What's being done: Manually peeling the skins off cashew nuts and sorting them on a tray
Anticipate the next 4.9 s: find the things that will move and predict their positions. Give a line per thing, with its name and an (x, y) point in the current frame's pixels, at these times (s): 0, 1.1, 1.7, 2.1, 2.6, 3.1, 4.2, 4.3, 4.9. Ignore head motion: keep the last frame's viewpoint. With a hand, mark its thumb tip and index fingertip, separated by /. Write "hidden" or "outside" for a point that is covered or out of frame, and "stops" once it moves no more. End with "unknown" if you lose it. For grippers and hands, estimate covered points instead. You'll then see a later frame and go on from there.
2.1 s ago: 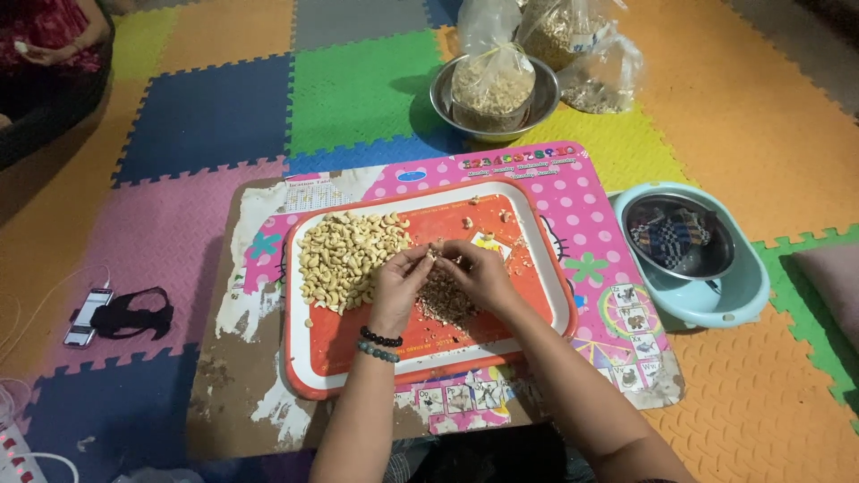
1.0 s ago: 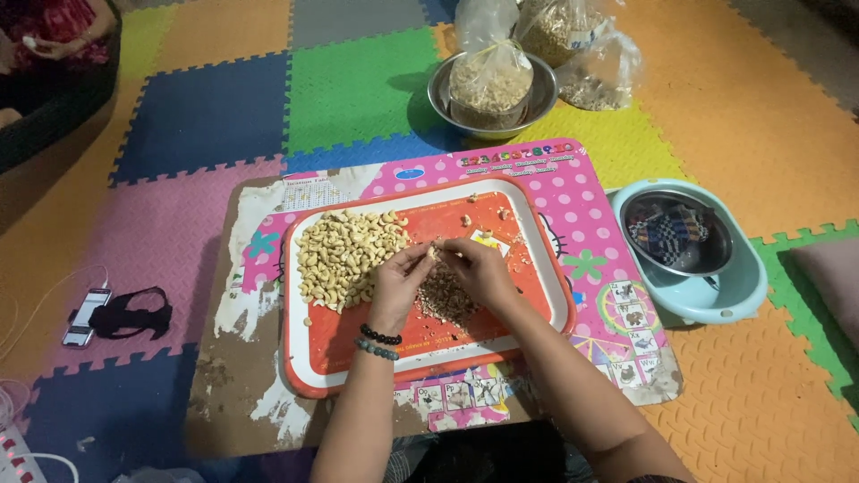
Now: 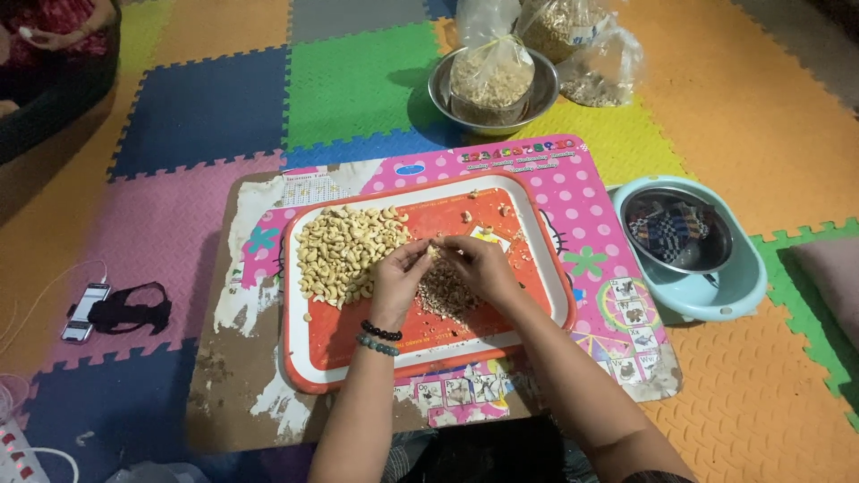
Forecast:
small dark peeling knife: hidden hidden hidden hidden hidden (517, 288) (546, 273) (548, 272) (543, 277)
left hand: (429, 256)/(425, 242) (425, 252)/(424, 245) (427, 253)/(424, 240) (429, 253)/(424, 242) (428, 256)/(426, 246) (426, 258)/(425, 251) (556, 362)/(564, 326) (640, 464)/(696, 452) (476, 248)/(472, 227)
right hand: (445, 255)/(442, 242) (439, 254)/(438, 239) (434, 257)/(433, 238) (440, 256)/(437, 245) (441, 254)/(440, 244) (446, 262)/(440, 252) (485, 262)/(463, 238) (480, 254)/(463, 219) (482, 251)/(480, 220)

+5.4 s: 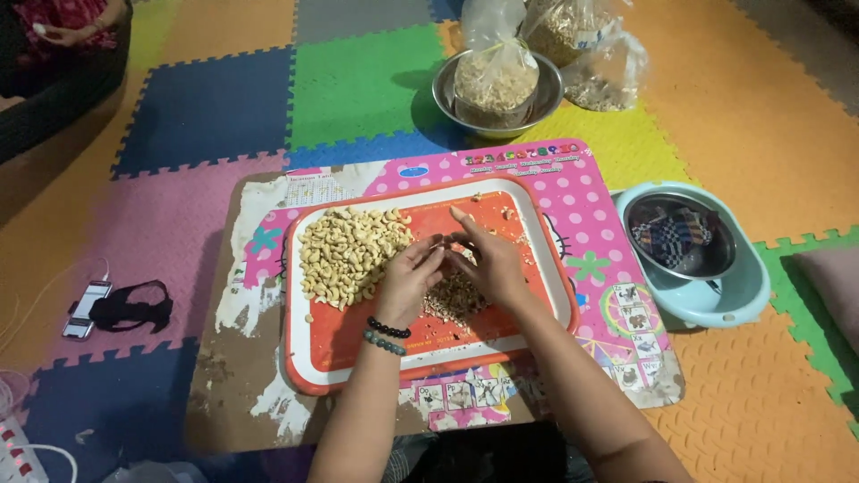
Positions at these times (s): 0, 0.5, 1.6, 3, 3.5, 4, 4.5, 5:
small dark peeling knife: hidden hidden (529, 268) hidden (561, 277) (556, 275) hidden hidden
cashew nut: hidden hidden hidden hidden hidden (488, 235) (452, 251) (435, 244)
left hand: (444, 250)/(438, 236) (434, 250)/(430, 233) (434, 253)/(431, 244) (442, 258)/(432, 245) (416, 244)/(393, 220) (443, 258)/(442, 244) (442, 259)/(441, 245) (435, 251)/(433, 236)
right hand: (450, 252)/(455, 207) (445, 256)/(443, 234) (456, 249)/(446, 247) (452, 246)/(446, 233) (500, 229)/(498, 211) (491, 242)/(487, 217) (443, 263)/(448, 220) (444, 252)/(439, 231)

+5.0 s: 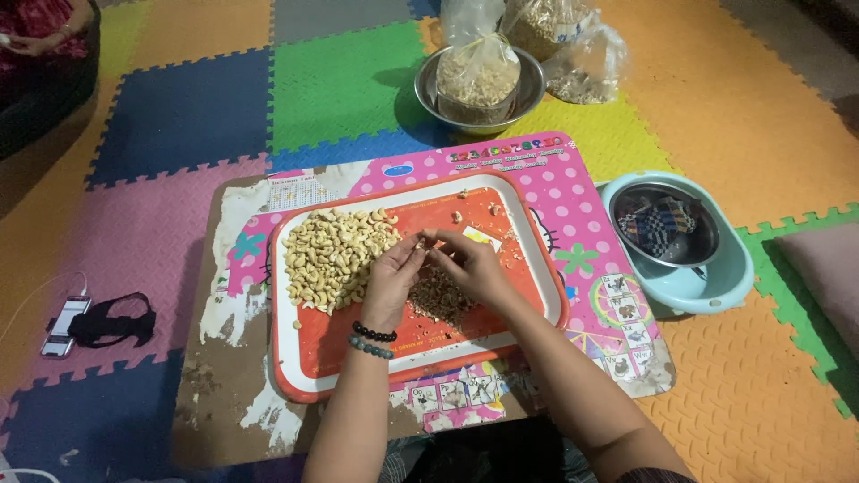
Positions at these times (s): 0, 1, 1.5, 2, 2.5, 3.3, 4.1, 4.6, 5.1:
small dark peeling knife: hidden hidden (512, 272) (514, 271) hidden hidden (563, 261) stops
left hand: (423, 250)/(420, 234) (429, 249)/(421, 239) (430, 252)/(423, 242) (429, 253)/(420, 242) (425, 250)/(420, 243) (414, 242)/(426, 247) (402, 239)/(388, 224) (415, 256)/(420, 238) (422, 262)/(428, 242)
right hand: (432, 250)/(426, 230) (430, 255)/(428, 238) (438, 249)/(429, 244) (440, 251)/(429, 246) (433, 252)/(428, 234) (432, 253)/(428, 236) (503, 221)/(494, 195) (507, 224)/(503, 199) (507, 226)/(506, 206)

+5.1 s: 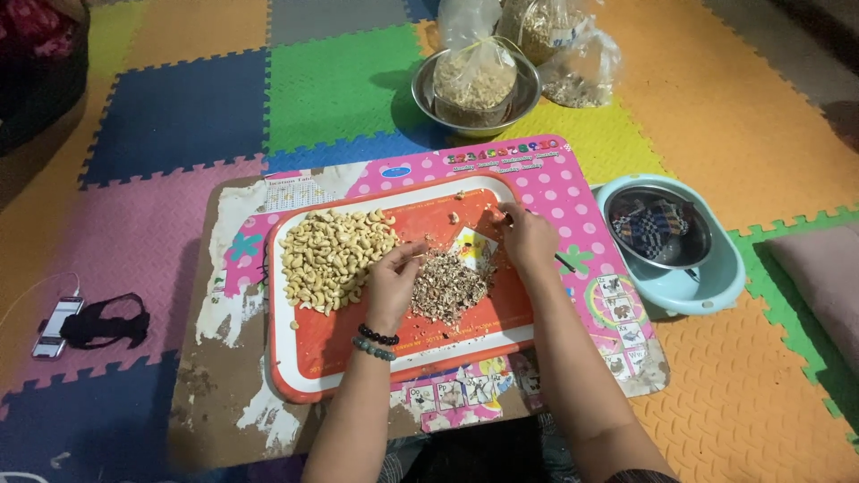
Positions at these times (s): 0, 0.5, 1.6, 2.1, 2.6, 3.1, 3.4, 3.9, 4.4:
small dark peeling knife: (562, 262) hidden (449, 242) (456, 239) (451, 254) (449, 242) (458, 232) (491, 256) (523, 279)
cashew nut: (495, 216) hidden (431, 246) (438, 248) (424, 248) (427, 245) (430, 247) (429, 247) hidden
left hand: (419, 263)/(424, 243) (425, 263)/(427, 246) (425, 252)/(424, 244) (427, 252)/(427, 248) (425, 250)/(428, 253) (429, 252)/(429, 255) (427, 249)/(428, 250) (424, 249)/(424, 247) (376, 238)/(363, 225)
right hand: (502, 228)/(501, 209) (487, 231)/(483, 223) (429, 254)/(436, 246) (435, 250)/(438, 244) (438, 253)/(434, 246) (435, 244)/(434, 243) (445, 235)/(439, 240) (434, 248)/(436, 234) (448, 260)/(445, 232)

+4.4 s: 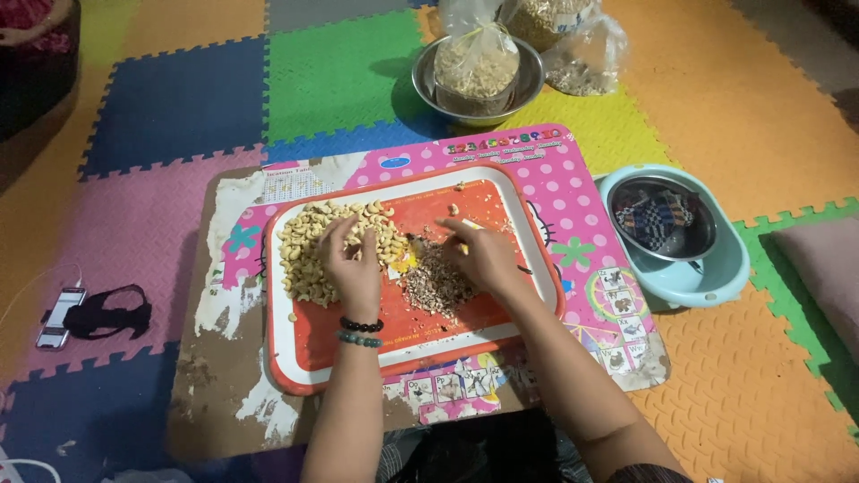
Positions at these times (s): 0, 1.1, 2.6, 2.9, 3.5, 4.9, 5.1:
cashew nut: (454, 208) (454, 208) (454, 208) (454, 208) hidden (429, 241) (429, 242)
left hand: (375, 230)/(361, 217) (423, 245)/(422, 240) (402, 244)/(402, 232) (387, 237)/(385, 223) (429, 256)/(431, 251) (424, 249)/(427, 242) (425, 249)/(426, 243)
right hand: (448, 252)/(444, 223) (427, 244)/(431, 211) (438, 240)/(454, 180) (473, 267)/(500, 194) (453, 250)/(447, 210) (433, 247)/(443, 199) (435, 248)/(444, 199)

